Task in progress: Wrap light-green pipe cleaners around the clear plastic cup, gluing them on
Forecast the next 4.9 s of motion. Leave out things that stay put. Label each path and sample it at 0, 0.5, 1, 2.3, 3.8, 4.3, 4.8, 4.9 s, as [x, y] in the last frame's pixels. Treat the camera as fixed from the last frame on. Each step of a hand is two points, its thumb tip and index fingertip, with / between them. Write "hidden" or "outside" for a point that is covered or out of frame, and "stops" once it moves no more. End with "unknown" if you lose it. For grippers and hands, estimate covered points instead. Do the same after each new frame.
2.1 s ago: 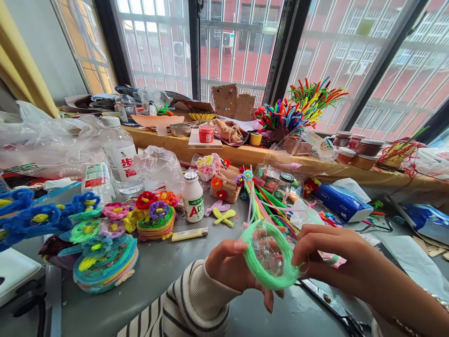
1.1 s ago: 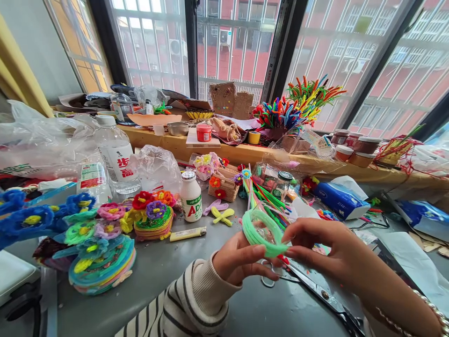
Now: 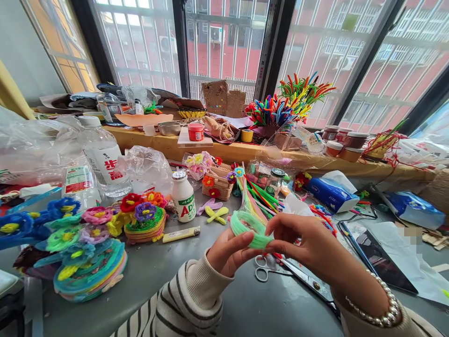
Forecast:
left hand: [253, 233]/[261, 219] [243, 225]/[259, 224] [242, 225]/[260, 225] [241, 223]/[251, 215] [257, 245]/[241, 213] stops
right hand: [266, 247]/[266, 242] [267, 247]/[261, 234] [268, 230]/[261, 232] [267, 227]/[262, 210] [256, 251]/[257, 248] stops

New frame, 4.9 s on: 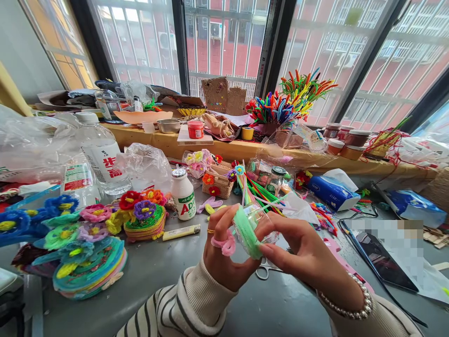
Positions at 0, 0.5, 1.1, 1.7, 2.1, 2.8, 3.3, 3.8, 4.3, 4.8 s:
right hand: [258, 251]/[257, 250] [258, 249]/[259, 251] [258, 251]/[259, 252] [260, 253]/[266, 249] [261, 256]/[267, 251] [261, 254]/[267, 250] [262, 256]/[268, 251] [259, 248]/[259, 246] stops

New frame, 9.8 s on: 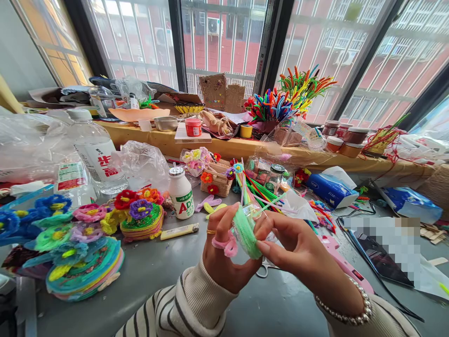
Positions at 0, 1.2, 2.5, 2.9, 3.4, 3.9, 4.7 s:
clear plastic cup wrapped in light-green pipe cleaners: [248, 232] [240, 220] [249, 232] [249, 232] [249, 232] [248, 229] [231, 185]
left hand: [257, 245]/[242, 210] [254, 234]/[233, 205] [257, 246]/[247, 214] [258, 246]/[248, 213] [258, 244]/[255, 216] [258, 245]/[246, 212] [233, 184]/[236, 181]
right hand: [256, 245]/[262, 248] [260, 226]/[255, 228] [256, 242]/[252, 248] [256, 244]/[256, 252] [255, 245]/[258, 256] [254, 240]/[250, 248] [269, 217]/[264, 203]

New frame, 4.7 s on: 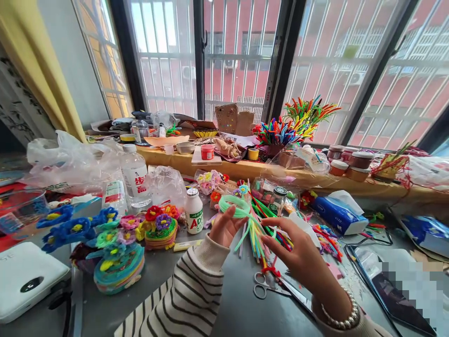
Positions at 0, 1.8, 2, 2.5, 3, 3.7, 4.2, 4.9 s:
clear plastic cup wrapped in light-green pipe cleaners: [234, 207] [261, 267] [269, 281] [269, 255] [255, 235] [249, 229] [246, 222] [247, 224]
light-green pipe cleaner: hidden [334, 235] [347, 251] hidden hidden hidden hidden hidden
left hand: [235, 206]/[239, 203] [250, 257]/[273, 270] [262, 279]/[276, 291] [276, 274]/[276, 242] [262, 248]/[252, 221] [257, 242]/[246, 217] [253, 230]/[244, 217] [254, 226]/[249, 220]
right hand: [263, 237]/[262, 224] [284, 273]/[282, 282] [286, 266]/[286, 272] [280, 233]/[273, 234] [273, 238]/[268, 238] [265, 243]/[259, 245] [260, 241]/[258, 248] [261, 242]/[261, 253]

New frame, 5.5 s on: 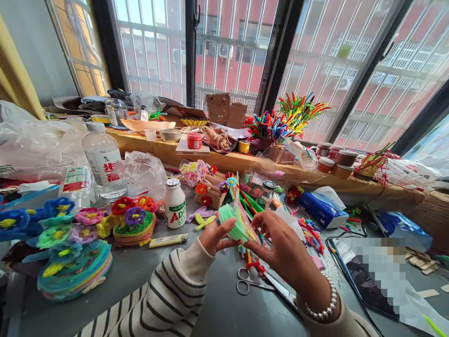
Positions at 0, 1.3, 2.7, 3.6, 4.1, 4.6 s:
clear plastic cup wrapped in light-green pipe cleaners: [236, 224] [234, 224] [240, 234] [232, 221] [236, 229] [232, 222]
left hand: [237, 218]/[238, 215] [246, 240]/[233, 214] [244, 248]/[237, 213] [235, 222]/[240, 214] [236, 225]/[248, 227] [243, 237]/[234, 208]
right hand: [248, 242]/[253, 231] [241, 244]/[238, 222] [249, 238]/[246, 246] [242, 242]/[242, 232] [244, 246]/[247, 248] [245, 247]/[242, 227]

